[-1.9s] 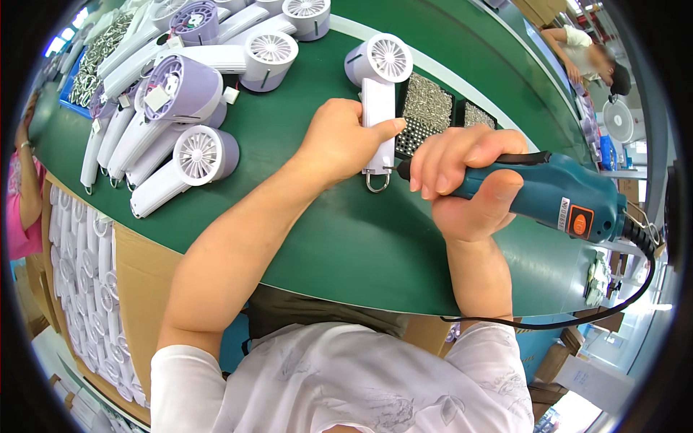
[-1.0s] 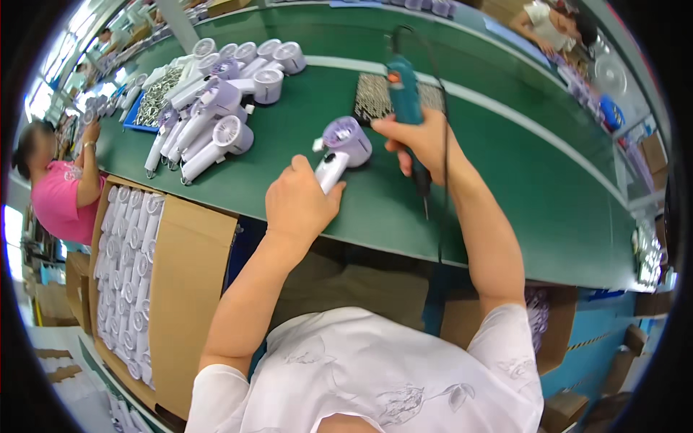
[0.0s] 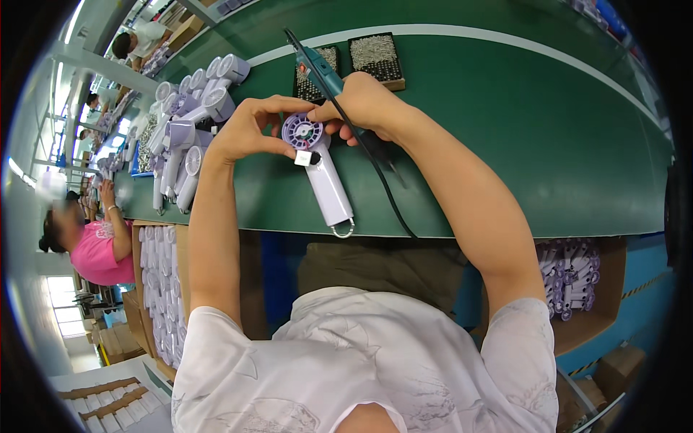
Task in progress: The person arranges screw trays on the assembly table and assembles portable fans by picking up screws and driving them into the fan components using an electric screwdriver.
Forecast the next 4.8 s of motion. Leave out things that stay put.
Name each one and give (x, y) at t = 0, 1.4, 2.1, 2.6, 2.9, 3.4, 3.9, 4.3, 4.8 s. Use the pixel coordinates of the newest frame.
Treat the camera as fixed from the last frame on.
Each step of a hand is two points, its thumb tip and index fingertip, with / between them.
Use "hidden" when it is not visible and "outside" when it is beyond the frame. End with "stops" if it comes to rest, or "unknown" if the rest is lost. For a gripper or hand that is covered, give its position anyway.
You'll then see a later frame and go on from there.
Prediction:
teal electric screwdriver: (336, 92) (329, 5) (332, 9) (330, 12) (328, 14) (326, 7) (258, 38) (250, 47) (257, 75)
white and purple handheld fan: (319, 168) (321, 158) (321, 158) (322, 159) (320, 158) (322, 158) (321, 159) (322, 157) (336, 164)
left hand: (293, 153)/(309, 108) (311, 155)/(324, 114) (311, 155)/(322, 114) (311, 155)/(323, 113) (309, 154)/(321, 112) (309, 152)/(321, 111) (306, 152)/(319, 113) (307, 149)/(320, 112) (322, 150)/(332, 112)
right hand: (312, 118)/(326, 120) (312, 3)/(304, 15) (315, 9)/(306, 21) (313, 10)/(306, 23) (305, 20)/(303, 28) outside/(300, 11) outside/(238, 35) (253, 23)/(244, 52) (234, 90)/(270, 82)

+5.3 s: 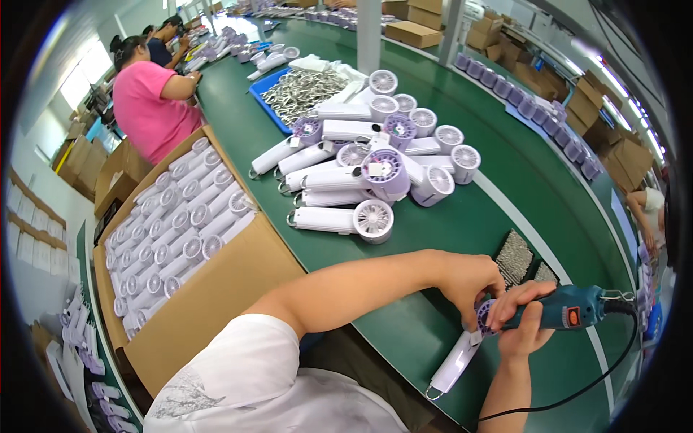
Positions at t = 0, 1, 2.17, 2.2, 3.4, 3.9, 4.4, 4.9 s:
teal electric screwdriver: (547, 311) (605, 303) (596, 294) (596, 295) (586, 317) (578, 313) (570, 293) (572, 299)
right hand: (534, 306)/(526, 295) (604, 285)/(595, 280) (591, 275)/(581, 273) (591, 275)/(581, 273) (596, 304)/(578, 286) (575, 292)/(562, 290) (558, 273)/(550, 277) (558, 280)/(553, 278)

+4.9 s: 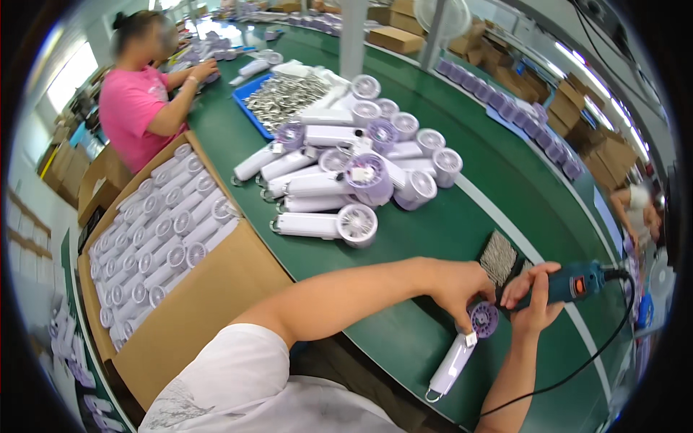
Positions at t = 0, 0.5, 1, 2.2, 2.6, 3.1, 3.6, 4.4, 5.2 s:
teal electric screwdriver: (558, 287) (594, 283) (594, 284) (574, 270) (573, 267) (569, 265) (565, 261) (564, 267) (563, 299)
white and purple handheld fan: (465, 344) (462, 336) (458, 336) stops
left hand: (466, 329)/(487, 303) (457, 322)/(482, 297) (448, 319)/(480, 297) (447, 316)/(476, 290) stops
right hand: (542, 269)/(537, 268) (609, 268)/(594, 253) (611, 271)/(594, 254) (578, 258)/(559, 242) (564, 248)/(553, 244) (565, 253)/(550, 242) (545, 248)/(538, 246) (556, 249)/(550, 245) (596, 322)/(561, 280)

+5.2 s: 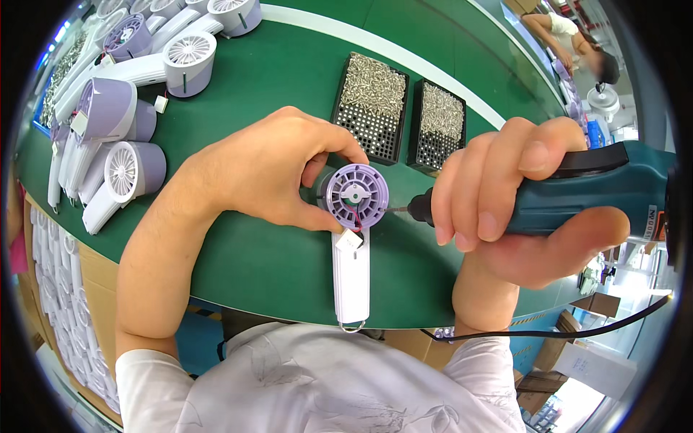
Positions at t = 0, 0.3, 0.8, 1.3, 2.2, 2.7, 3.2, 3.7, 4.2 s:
teal electric screwdriver: (552, 197) (546, 186) (515, 232) (516, 208) (535, 311) (405, 341) (371, 320) (385, 287) (391, 269)
white and purple handheld fan: (353, 238) (358, 237) (373, 237) (375, 228) (377, 227) (355, 219) (360, 214) (389, 206) (393, 196)
left hand: (325, 223)/(358, 169) (330, 219)/(363, 166) (347, 222)/(369, 171) (350, 221)/(367, 166) (352, 222)/(368, 165) (340, 213)/(366, 155) (343, 216)/(363, 158) (359, 218)/(370, 161) (376, 211)/(383, 155)
right hand: (622, 260)/(548, 157) (615, 253)/(516, 149) (486, 260)/(458, 201) (485, 226)/(456, 181) (476, 306)/(490, 290) (398, 328)/(414, 310) (376, 321)/(391, 294) (369, 298)/(397, 275) (369, 290)/(404, 268)

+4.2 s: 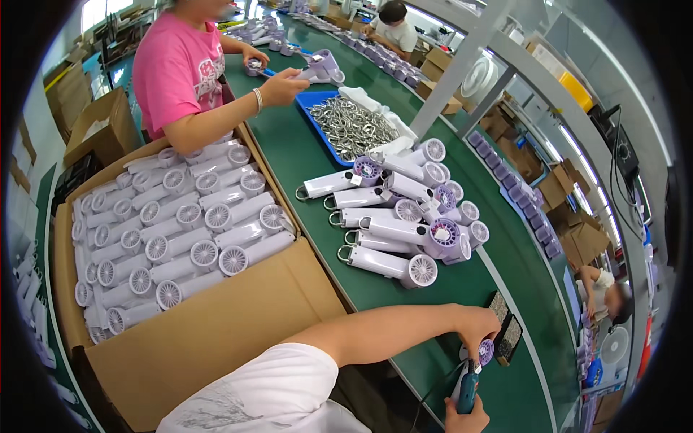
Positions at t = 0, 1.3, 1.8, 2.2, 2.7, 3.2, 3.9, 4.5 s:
teal electric screwdriver: (468, 390) outside outside (572, 418) (560, 376) (539, 382) (534, 379) (534, 385)
white and purple handheld fan: (476, 360) (538, 429) (540, 428) (545, 423) (549, 428) stops
white and purple handheld fan: hidden hidden hidden (449, 213) (449, 213) (437, 213) (452, 199) (531, 254)
left hand: (469, 363)/(481, 340) (459, 362)/(469, 354) (461, 368)/(465, 359) (463, 381)/(463, 376) (426, 202)/(435, 186) (412, 205)/(419, 196) (426, 198)/(435, 181) (511, 275)/(509, 255)
right hand: (451, 398)/(472, 392) outside outside (563, 417)/(568, 418) (564, 364)/(564, 354) (539, 368)/(539, 361) (532, 365)/(533, 359) (524, 370)/(530, 364)

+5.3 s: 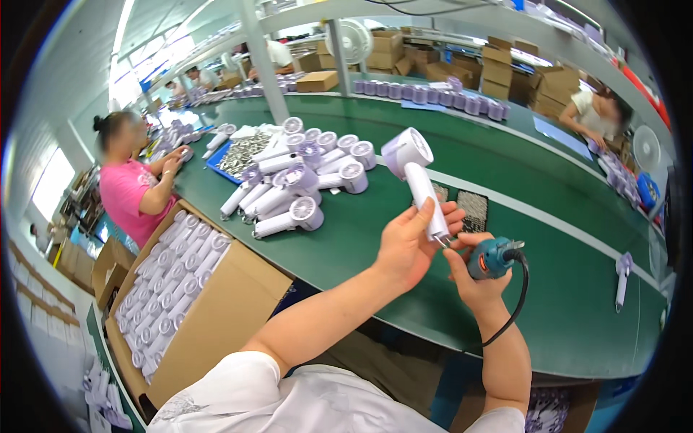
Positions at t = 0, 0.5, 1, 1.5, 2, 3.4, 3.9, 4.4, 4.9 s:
teal electric screwdriver: (489, 260) (509, 252) (486, 269) (462, 293) (420, 306) (491, 158) (487, 168) (482, 171) (476, 173)
white and purple handheld fan: (418, 182) (432, 187) (419, 200) (404, 219) (412, 214) (381, 202) (399, 201) stops
left hand: (425, 200)/(444, 200) (464, 212)/(464, 208) (452, 226)/(455, 220) (419, 224)/(435, 225) (420, 230)/(435, 238) (400, 221)/(402, 224) (410, 218)/(413, 222) stops
right hand: (446, 256)/(460, 239) (469, 249)/(486, 230) (459, 259)/(472, 241) (441, 272)/(468, 246) (431, 283)/(422, 273) (510, 130)/(485, 139) (483, 154)/(466, 156) (475, 157)/(460, 159) (470, 159)/(455, 163)

